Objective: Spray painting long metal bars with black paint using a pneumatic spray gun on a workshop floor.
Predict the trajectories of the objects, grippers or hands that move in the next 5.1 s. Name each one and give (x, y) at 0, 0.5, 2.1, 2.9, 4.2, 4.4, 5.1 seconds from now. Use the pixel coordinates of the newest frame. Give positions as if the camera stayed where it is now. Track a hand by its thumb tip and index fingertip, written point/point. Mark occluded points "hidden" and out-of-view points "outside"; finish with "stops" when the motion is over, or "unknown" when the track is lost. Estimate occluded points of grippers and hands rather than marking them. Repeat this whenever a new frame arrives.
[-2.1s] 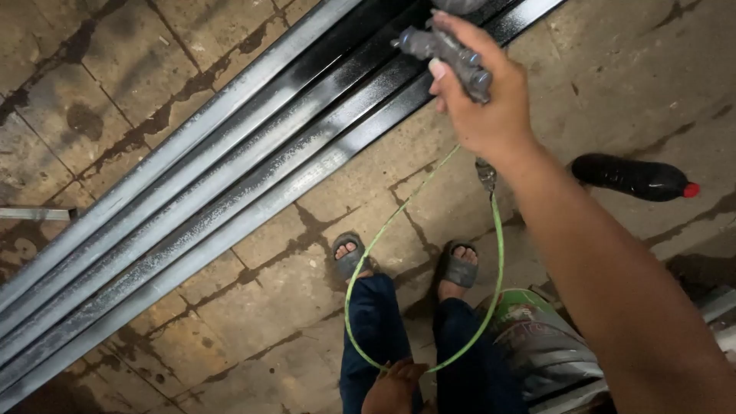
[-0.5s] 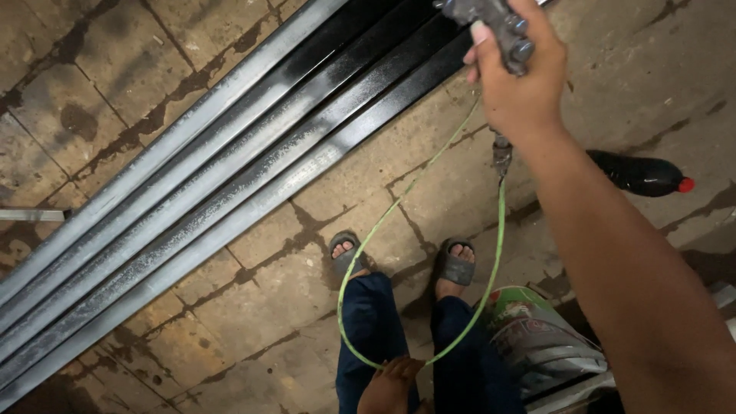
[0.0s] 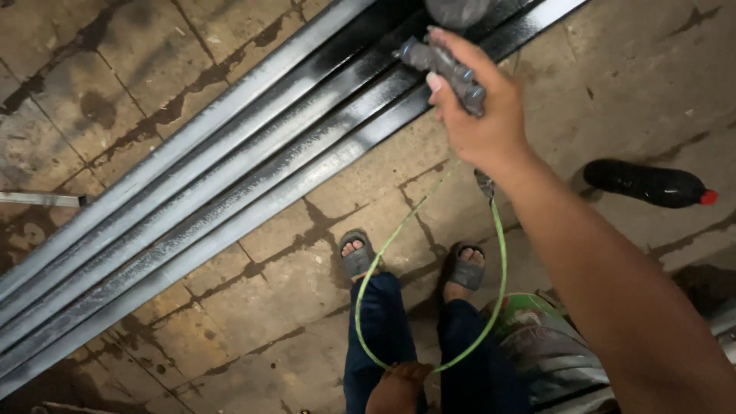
gray pneumatic spray gun with paint cup: (443, 63) (366, 94) (573, 17) (420, 63) (481, 45) (510, 37) (534, 83)
green air hose: (444, 367) (430, 370) (445, 350) (438, 370) (432, 361) (434, 359) (440, 359)
left hand: (420, 384)/(434, 366) (434, 404)/(431, 369) (439, 402)/(432, 358) stops
right hand: (434, 78)/(436, 34) (363, 116)/(354, 74) outside (409, 73)/(412, 37) (456, 27)/(452, 36) (490, 14)/(477, 39) outside

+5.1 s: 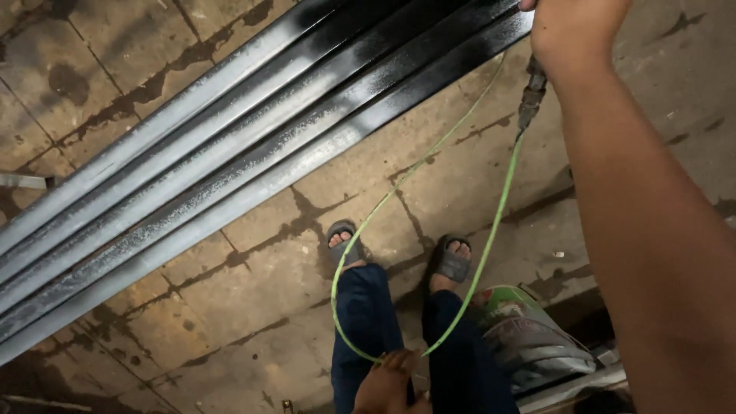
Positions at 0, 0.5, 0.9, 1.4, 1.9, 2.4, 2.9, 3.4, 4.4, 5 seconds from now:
gray pneumatic spray gun with paint cup: (537, 71) (510, 19) (427, 28) (372, 57) (434, 26) (525, 15) (522, 61) (520, 99) (403, 25) (507, 8)
green air hose: (432, 348) (428, 363) (421, 365) (411, 370) (412, 370) (419, 351) (428, 338) (433, 347) (424, 360) (429, 345)
left hand: (429, 391)/(425, 349) (428, 392)/(425, 355) (422, 393)/(420, 358) (417, 395)/(414, 359) (417, 393)/(410, 353) (421, 391)/(410, 338) (423, 385)/(415, 339) (425, 389)/(416, 350) (418, 393)/(415, 358) (423, 389)/(419, 356)
right hand: outside outside/(473, 4) (412, 44)/(419, 3) (364, 72)/(360, 27) (421, 35)/(430, 5) outside unknown

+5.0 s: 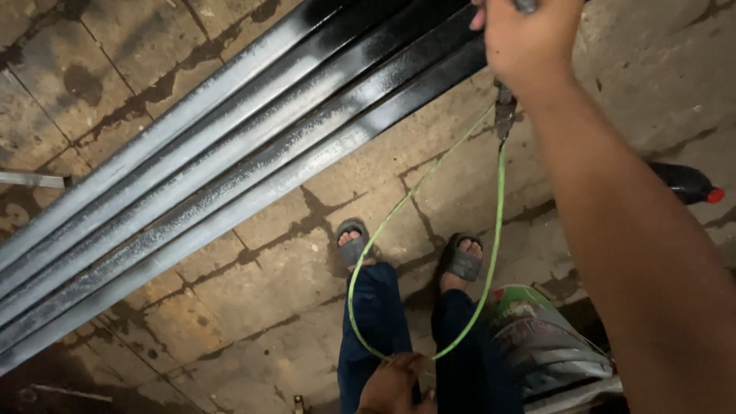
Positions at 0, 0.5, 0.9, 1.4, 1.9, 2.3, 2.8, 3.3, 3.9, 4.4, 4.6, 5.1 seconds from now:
gray pneumatic spray gun with paint cup: (524, 5) (530, 4) (536, 4) (543, 4) (451, 21) (396, 40) (485, 21) (526, 88) (563, 94) (425, 156) (449, 188) (619, 330)
green air hose: (442, 353) (445, 346) (446, 347) (443, 353) (433, 361) (427, 367) (431, 365) (441, 356) (440, 358) (435, 397) (430, 378) outside
left hand: (436, 395)/(431, 360) (438, 392)/(431, 352) (438, 393)/(431, 354) (437, 394)/(431, 356) (435, 395)/(430, 357) (433, 397)/(428, 359) (436, 397)/(428, 361) (435, 395)/(429, 356) (438, 393)/(433, 356) (429, 409)/(418, 393) (420, 399)/(410, 382) (432, 387)/(426, 359)

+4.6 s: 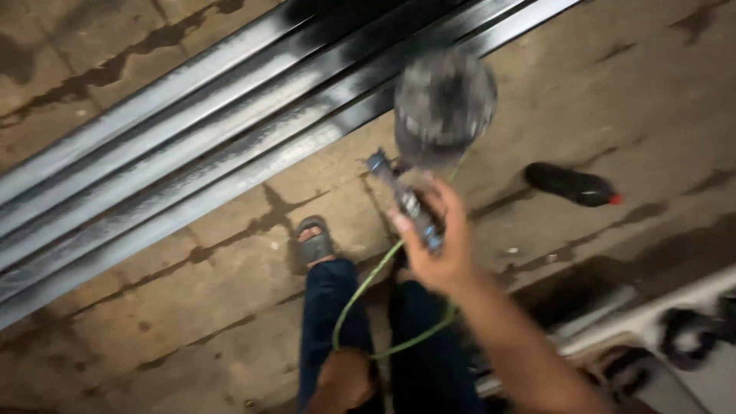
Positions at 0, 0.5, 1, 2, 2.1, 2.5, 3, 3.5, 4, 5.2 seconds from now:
gray pneumatic spray gun with paint cup: (412, 178) (537, 280) outside hidden hidden hidden hidden hidden hidden hidden
green air hose: (389, 352) (459, 377) outside outside outside outside outside outside outside outside
left hand: (376, 378)/(367, 365) (389, 363)/(383, 340) outside/(542, 402) outside outside outside outside outside outside outside
right hand: (398, 224)/(418, 185) (511, 353)/(536, 306) outside unknown

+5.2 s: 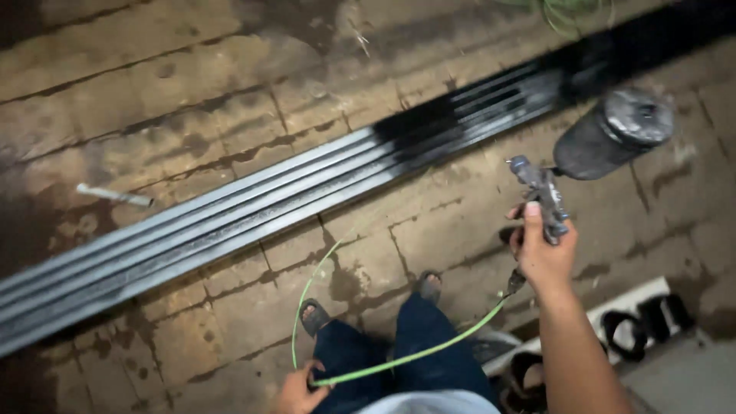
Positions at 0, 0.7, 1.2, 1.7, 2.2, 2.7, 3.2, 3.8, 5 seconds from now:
gray pneumatic spray gun with paint cup: (547, 186) (456, 192) (429, 202) (396, 214) (373, 229) (393, 218) (430, 201) (423, 207) (389, 214)
green air hose: (362, 373) (379, 340) (386, 347) (382, 351) (384, 351) (387, 351) (384, 347) stops
left hand: (332, 386)/(323, 372) (355, 369)/(350, 351) (363, 374)/(357, 358) (364, 374)/(358, 357) (366, 373)/(358, 354) (367, 377)/(359, 357) stops
right hand: (534, 201)/(517, 218) (448, 202)/(448, 213) (423, 211)/(426, 220) (392, 224)/(397, 231) (374, 241)/(373, 245) (390, 228)/(393, 235) (423, 209)/(424, 222) (417, 216)/(419, 223) (387, 226)/(391, 230)

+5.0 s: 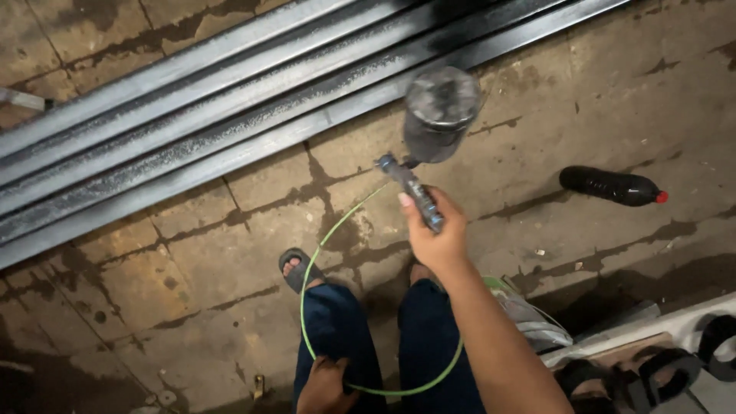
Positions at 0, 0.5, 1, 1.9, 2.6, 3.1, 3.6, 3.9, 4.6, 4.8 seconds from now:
gray pneumatic spray gun with paint cup: (409, 177) (506, 145) (499, 155) (407, 187) (408, 179) (477, 154) (524, 144) (478, 156) (402, 176) (390, 184)
right hand: (404, 203)/(411, 209) (490, 163)/(482, 177) (487, 174)/(483, 187) (402, 208)/(411, 214) (401, 202)/(407, 212) (464, 172)/(462, 184) (508, 156)/(498, 171) (465, 174)/(463, 187) (397, 198)/(402, 202) (386, 205)/(392, 206)

